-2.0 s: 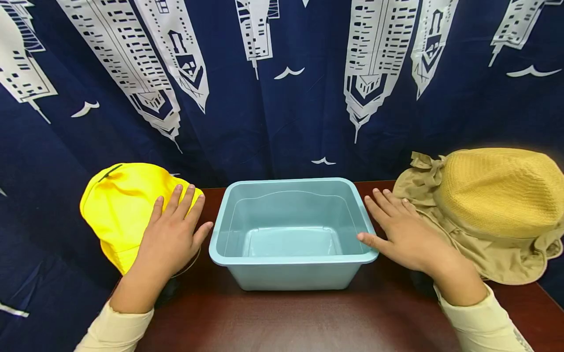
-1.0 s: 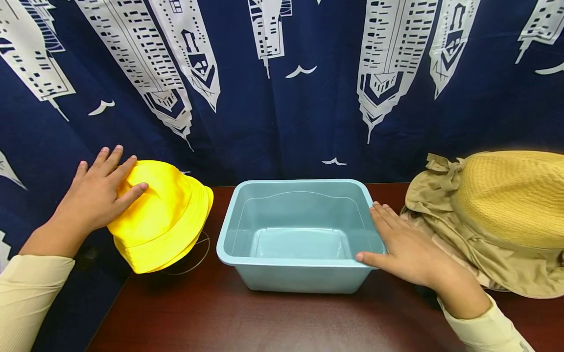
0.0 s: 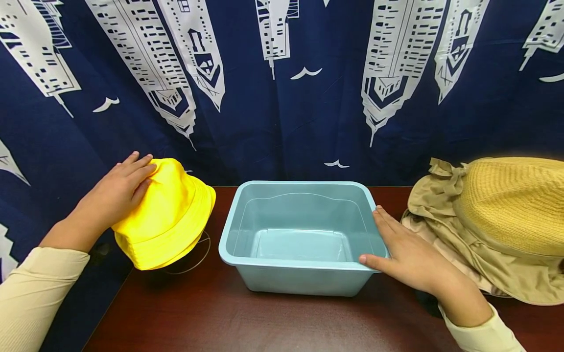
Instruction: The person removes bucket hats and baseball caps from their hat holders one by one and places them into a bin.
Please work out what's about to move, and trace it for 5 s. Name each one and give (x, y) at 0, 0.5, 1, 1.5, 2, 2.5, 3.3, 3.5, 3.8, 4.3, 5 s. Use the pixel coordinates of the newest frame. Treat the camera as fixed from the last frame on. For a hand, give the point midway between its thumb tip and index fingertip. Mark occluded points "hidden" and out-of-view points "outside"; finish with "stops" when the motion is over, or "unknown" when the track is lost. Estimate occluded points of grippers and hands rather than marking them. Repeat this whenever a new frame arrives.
yellow bucket hat: (164, 213) (164, 216) (162, 216) (163, 217) (162, 217) (162, 206) (239, 184) (271, 193) (296, 209) (307, 228) (313, 238)
left hand: (160, 176) (160, 178) (159, 174) (170, 182) (170, 177) (168, 163) (250, 136) (280, 147) (309, 171) (324, 207) (324, 223)

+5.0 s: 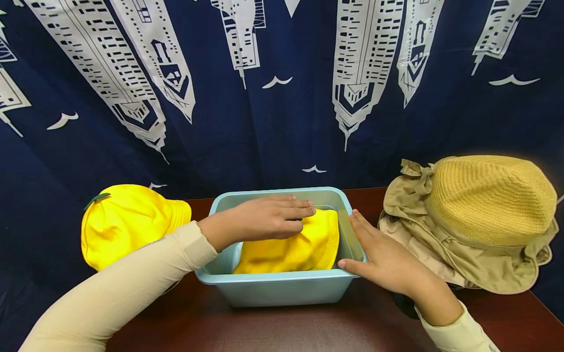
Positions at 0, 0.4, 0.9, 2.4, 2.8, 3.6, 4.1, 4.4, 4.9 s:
yellow bucket hat: (130, 223) (130, 223) (130, 223) (135, 242) (135, 243) (135, 242) (135, 239) (135, 238) (133, 219)
left hand: (301, 230) (302, 239) (257, 205) (145, 204) (148, 207) (149, 202) (151, 199) (145, 193) (150, 175)

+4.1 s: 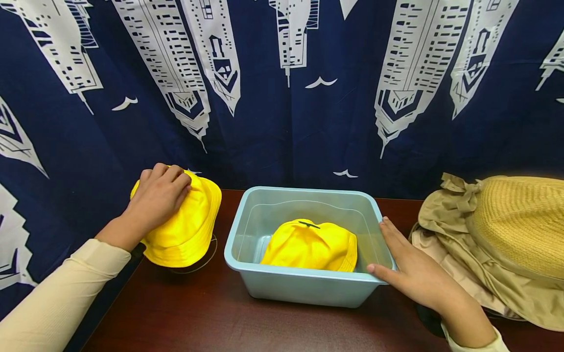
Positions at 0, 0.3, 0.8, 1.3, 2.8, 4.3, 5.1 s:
yellow bucket hat: (181, 220) (181, 218) (183, 201) (242, 193) (330, 236) (310, 242) (310, 242)
left hand: (195, 184) (191, 179) (200, 162) (272, 150) (335, 246) (264, 235) (259, 240)

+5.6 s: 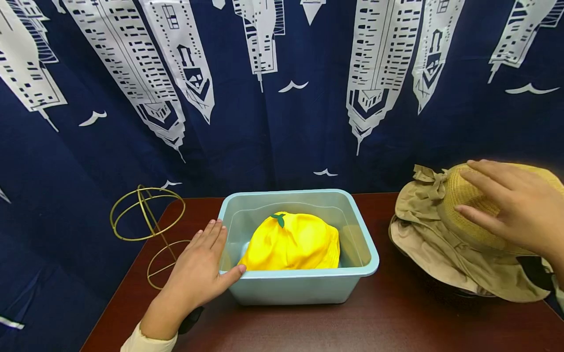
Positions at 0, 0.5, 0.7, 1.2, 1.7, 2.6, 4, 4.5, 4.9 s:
straw hat with khaki brim: (480, 230) (480, 228) (479, 228) (479, 227) (479, 207) (378, 163) (291, 216) (289, 223) (287, 226)
right hand: (464, 193) (471, 194) (469, 198) (469, 200) (476, 180) (374, 152) (280, 234) (275, 237) (289, 187)

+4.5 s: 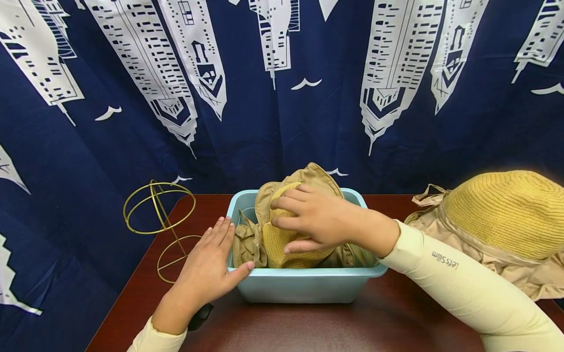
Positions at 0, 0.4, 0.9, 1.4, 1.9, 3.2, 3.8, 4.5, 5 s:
straw hat with khaki brim: (300, 223) (297, 226) (297, 225) (292, 231) stops
right hand: (285, 237) (300, 186) (305, 179) (292, 209) (275, 227) (271, 226) (368, 180) (487, 191) (481, 197)

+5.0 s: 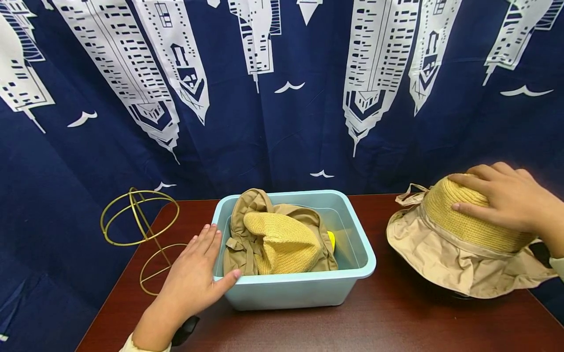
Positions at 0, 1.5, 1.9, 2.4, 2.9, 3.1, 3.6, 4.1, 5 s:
straw hat with beige brim: (473, 232) (373, 175) (315, 180) (289, 191) (280, 206) (277, 219) stops
right hand: (458, 194) (385, 134) (325, 135) (285, 149) (273, 165) (268, 191) (263, 234) (279, 203) (273, 207)

